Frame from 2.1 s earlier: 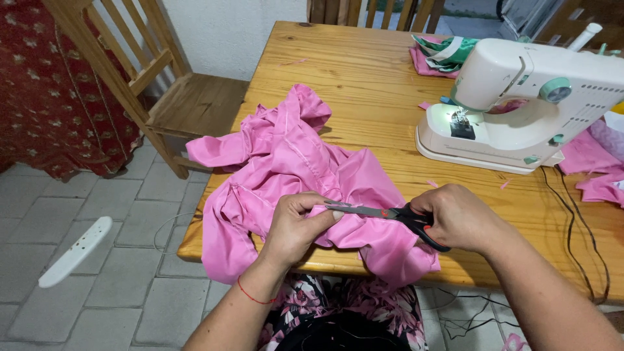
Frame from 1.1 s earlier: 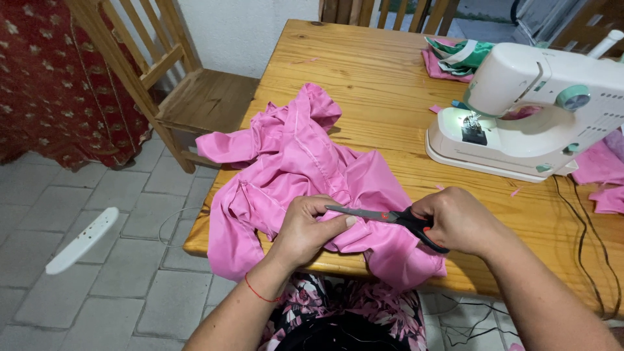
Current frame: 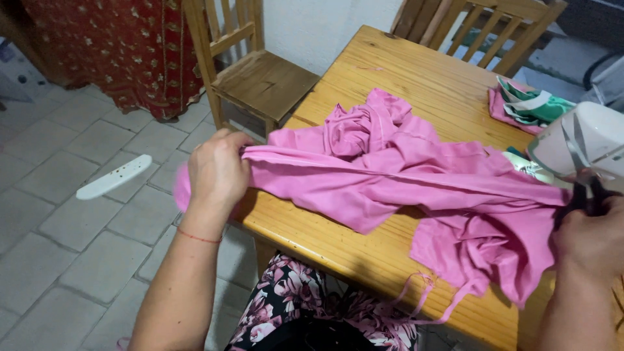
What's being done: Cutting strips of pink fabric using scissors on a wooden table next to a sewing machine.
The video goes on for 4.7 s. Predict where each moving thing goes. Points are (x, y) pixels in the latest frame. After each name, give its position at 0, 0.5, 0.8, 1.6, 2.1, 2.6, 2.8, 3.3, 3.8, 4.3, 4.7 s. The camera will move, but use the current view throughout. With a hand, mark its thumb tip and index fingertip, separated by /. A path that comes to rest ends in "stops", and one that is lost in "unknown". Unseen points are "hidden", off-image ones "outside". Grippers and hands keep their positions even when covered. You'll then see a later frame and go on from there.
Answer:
black-handled scissors: (583, 175) (424, 161) (444, 162) (451, 194) (441, 193) (441, 200) (436, 198) (429, 200) (434, 199) (430, 203) (462, 223)
pink fabric garment: (390, 175) (406, 183) (416, 179) (431, 187) (427, 184) (428, 185) (425, 184) (422, 186) (424, 187) (422, 188) (435, 185)
left hand: (240, 151)/(254, 150) (283, 155)/(295, 155) (287, 158)/(296, 158) (342, 190)/(353, 181) (378, 226)/(381, 200) (369, 212)/(358, 198) (379, 200)/(392, 196) (400, 214)/(407, 216) (411, 239)/(410, 227) (405, 236)/(400, 229) (403, 237)/(400, 227)
right hand: (575, 190)/(591, 204) (403, 194)/(422, 164) (421, 198)/(427, 190) (433, 227)/(438, 216) (421, 226)/(426, 216) (420, 229)/(430, 218) (414, 228)/(423, 217) (409, 229)/(418, 219) (410, 228)/(418, 216) (407, 234)/(418, 221) (457, 266)/(478, 243)

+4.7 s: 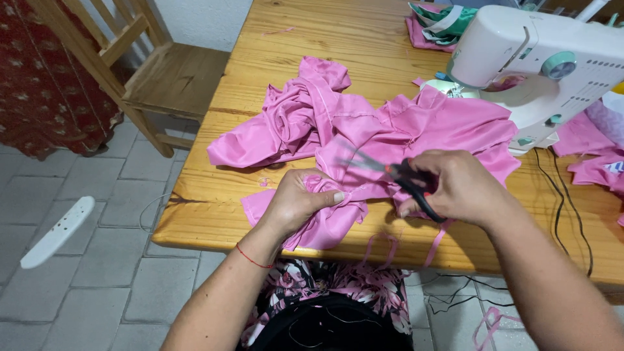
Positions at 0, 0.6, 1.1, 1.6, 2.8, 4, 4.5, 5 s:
black-handled scissors: (392, 172) (382, 193) (382, 193) (387, 194) (386, 195) (375, 194) stops
left hand: (345, 204)/(340, 194) (350, 205)/(349, 190) (344, 203)/(342, 188) (330, 198)/(328, 184) (328, 197)/(320, 189) (326, 196)/(321, 186) stops
right hand: (397, 216)/(412, 186) (399, 233)/(415, 199) (398, 228)/(419, 204) (403, 223)/(418, 204) (401, 224)/(413, 206) (389, 229)/(409, 206) (394, 222)/(411, 204) (390, 225)/(409, 205)

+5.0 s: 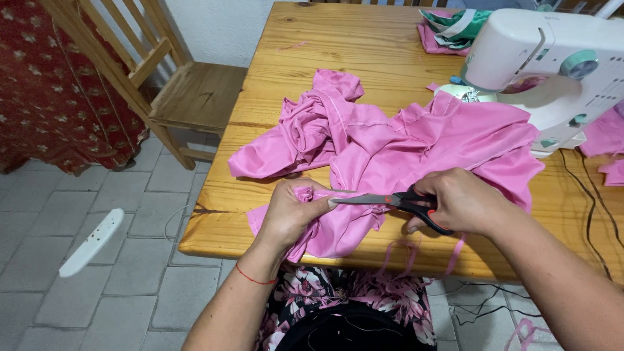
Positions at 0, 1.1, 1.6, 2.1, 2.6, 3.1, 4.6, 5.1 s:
black-handled scissors: (392, 200) (391, 201) (383, 201) (388, 199) (393, 199) (392, 200) (379, 201) (376, 199)
left hand: (339, 203)/(334, 196) (327, 200)/(325, 192) (327, 205)/(325, 198) (324, 208)/(324, 195) (311, 202)/(310, 197) (322, 206)/(322, 201) (326, 210)/(325, 200) (326, 211)/(325, 201)
right hand: (408, 230)/(426, 209) (409, 231)/(427, 212) (398, 235)/(417, 211) (406, 232)/(425, 212) (406, 229)/(430, 215) (407, 229)/(422, 217) (395, 231)/(414, 210) (394, 227)/(412, 208)

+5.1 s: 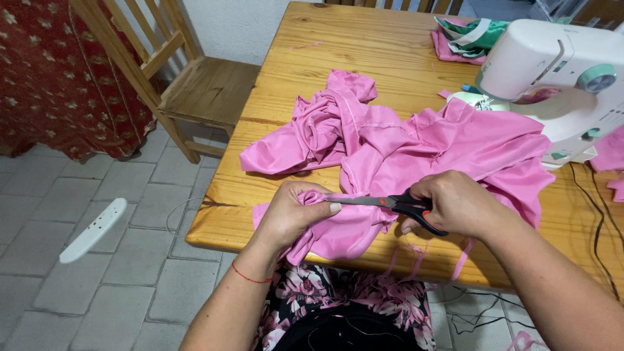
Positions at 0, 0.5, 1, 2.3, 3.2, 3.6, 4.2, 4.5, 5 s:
left hand: (337, 211)/(337, 200) (324, 203)/(321, 194) (331, 199)/(328, 192) (342, 202)/(340, 193) (330, 198)/(331, 189) (335, 203)/(338, 191) (314, 213)/(313, 200) (285, 213)/(291, 206) (326, 200)/(323, 195)
right hand: (403, 230)/(422, 212) (408, 231)/(430, 213) (412, 232)/(432, 214) (400, 229)/(414, 212) (402, 228)/(417, 213) (389, 233)/(407, 210) (403, 227)/(418, 212) (406, 225)/(424, 211) (407, 229)/(423, 214)

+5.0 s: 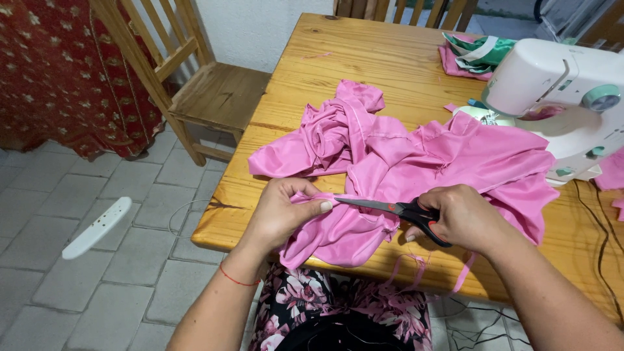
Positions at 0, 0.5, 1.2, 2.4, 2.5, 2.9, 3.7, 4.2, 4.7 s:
black-handled scissors: (395, 208) (393, 208) (391, 209) (385, 211) (384, 211) (380, 211) (397, 206) stops
left hand: (332, 205)/(330, 200) (332, 201)/(335, 197) (339, 210)/(338, 201) (334, 210)/(336, 202) (337, 212)/(338, 204) (339, 219)/(342, 210) (295, 209)/(305, 195) (325, 208)/(325, 190) (325, 196)/(330, 192)
right hand: (410, 238)/(427, 223) (407, 236)/(428, 223) (404, 244)/(426, 225) (399, 242)/(418, 224) (397, 242)/(417, 225) (393, 245)/(411, 223) (408, 238)/(428, 223) stops

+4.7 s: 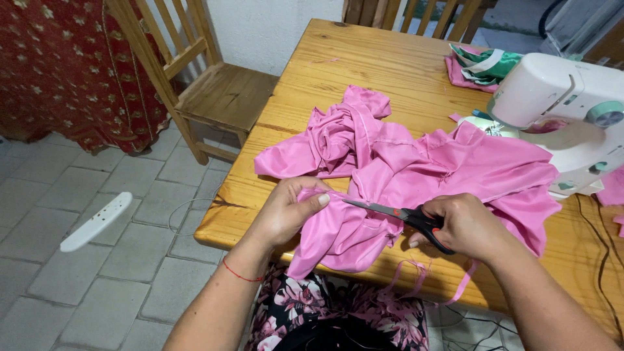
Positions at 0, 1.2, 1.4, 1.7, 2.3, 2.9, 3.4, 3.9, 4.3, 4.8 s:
black-handled scissors: (400, 213) (391, 215) (390, 214) (392, 215) (395, 216) (387, 215) (388, 215) (394, 216) (393, 216) (386, 215)
left hand: (331, 198)/(336, 195) (347, 214)/(347, 205) (349, 217)/(350, 207) (343, 217)/(343, 210) (344, 209)/(344, 205) (340, 218)/(341, 213) (341, 218)/(340, 215) (342, 210)/(343, 206) (341, 215)/(342, 212) (346, 219)/(348, 213)
right hand: (410, 243)/(433, 232) (402, 249)/(422, 228) (400, 250)/(420, 229) (403, 245)/(425, 231) (412, 242)/(432, 230) (397, 250)/(418, 229) (400, 247)/(421, 230) (406, 247)/(428, 231) (403, 250)/(427, 230) (398, 251)/(420, 228)

